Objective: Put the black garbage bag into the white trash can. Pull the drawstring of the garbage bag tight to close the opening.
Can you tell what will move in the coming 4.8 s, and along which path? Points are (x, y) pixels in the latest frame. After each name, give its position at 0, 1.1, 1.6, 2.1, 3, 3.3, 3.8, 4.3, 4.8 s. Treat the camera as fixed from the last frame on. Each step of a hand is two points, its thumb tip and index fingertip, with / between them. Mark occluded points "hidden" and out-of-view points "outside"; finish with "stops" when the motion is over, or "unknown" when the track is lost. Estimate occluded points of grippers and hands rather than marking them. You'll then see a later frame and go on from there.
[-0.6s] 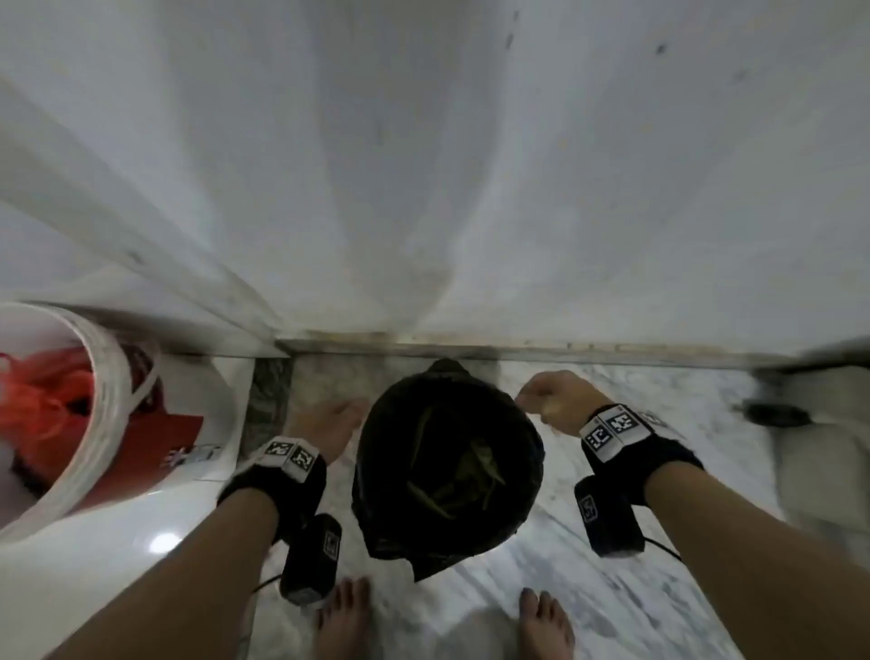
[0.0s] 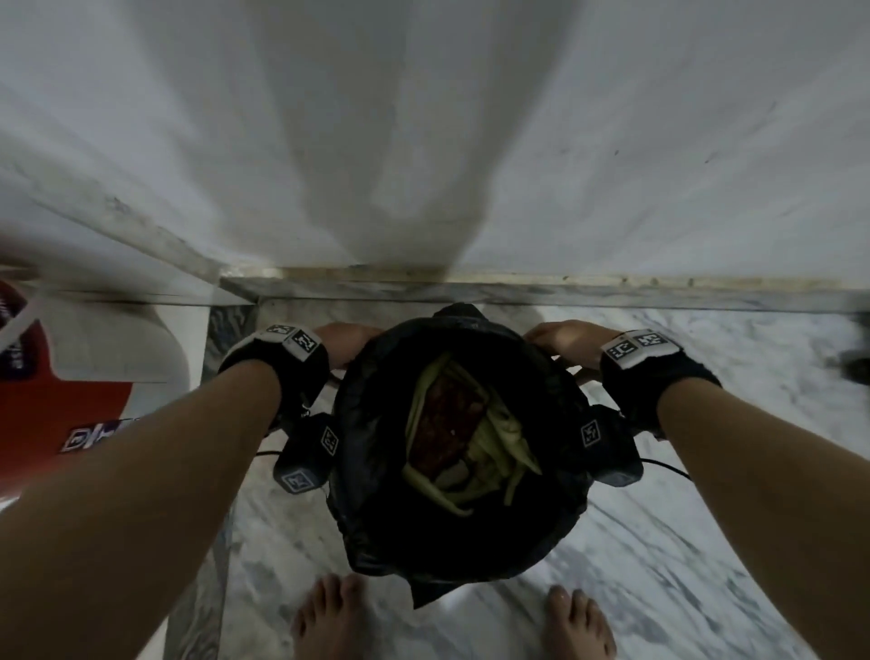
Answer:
black drawstring garbage bag: (459, 449) (445, 491) (487, 521) (543, 491) (517, 496) (499, 465) (483, 461) (486, 450) (492, 455)
left hand: (385, 337)/(394, 357) (216, 484)/(189, 504) (140, 522)/(88, 547) (385, 250)/(391, 284) (487, 354)/(486, 326) (409, 309)/(402, 303) (329, 345)/(335, 352) (329, 348)/(334, 357) (340, 356)/(343, 371)
right hand: (531, 346)/(518, 355) (612, 473)/(671, 489) (768, 482)/(806, 486) (741, 215)/(675, 279) (543, 363)/(562, 377) (576, 373)/(574, 393) (637, 417)/(689, 447) (668, 388)/(674, 418) (717, 399)/(722, 437)

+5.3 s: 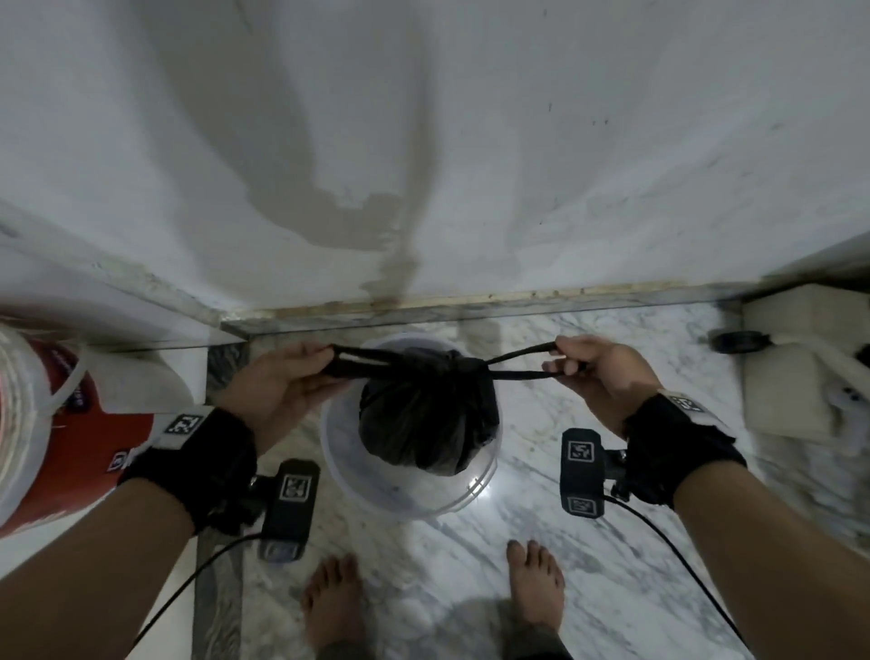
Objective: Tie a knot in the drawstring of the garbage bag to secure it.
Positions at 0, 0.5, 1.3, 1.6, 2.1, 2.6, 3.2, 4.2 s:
black drawstring garbage bag: (428, 412) (421, 420) (417, 416) (428, 427) (433, 437) (431, 413) (427, 413) (431, 420)
left hand: (335, 358)/(339, 357) (376, 376)/(350, 402) (373, 340)/(355, 330) (415, 352)/(447, 335) (473, 359)/(469, 350) (411, 347)/(410, 342) (366, 380)/(363, 380) (368, 389)/(357, 364)
right hand: (559, 344)/(557, 352) (494, 407)/(498, 394) (474, 345)/(480, 373) (483, 324)/(469, 333) (460, 384)/(431, 337) (486, 347)/(494, 354) (520, 368)/(512, 378) (568, 391)/(554, 338)

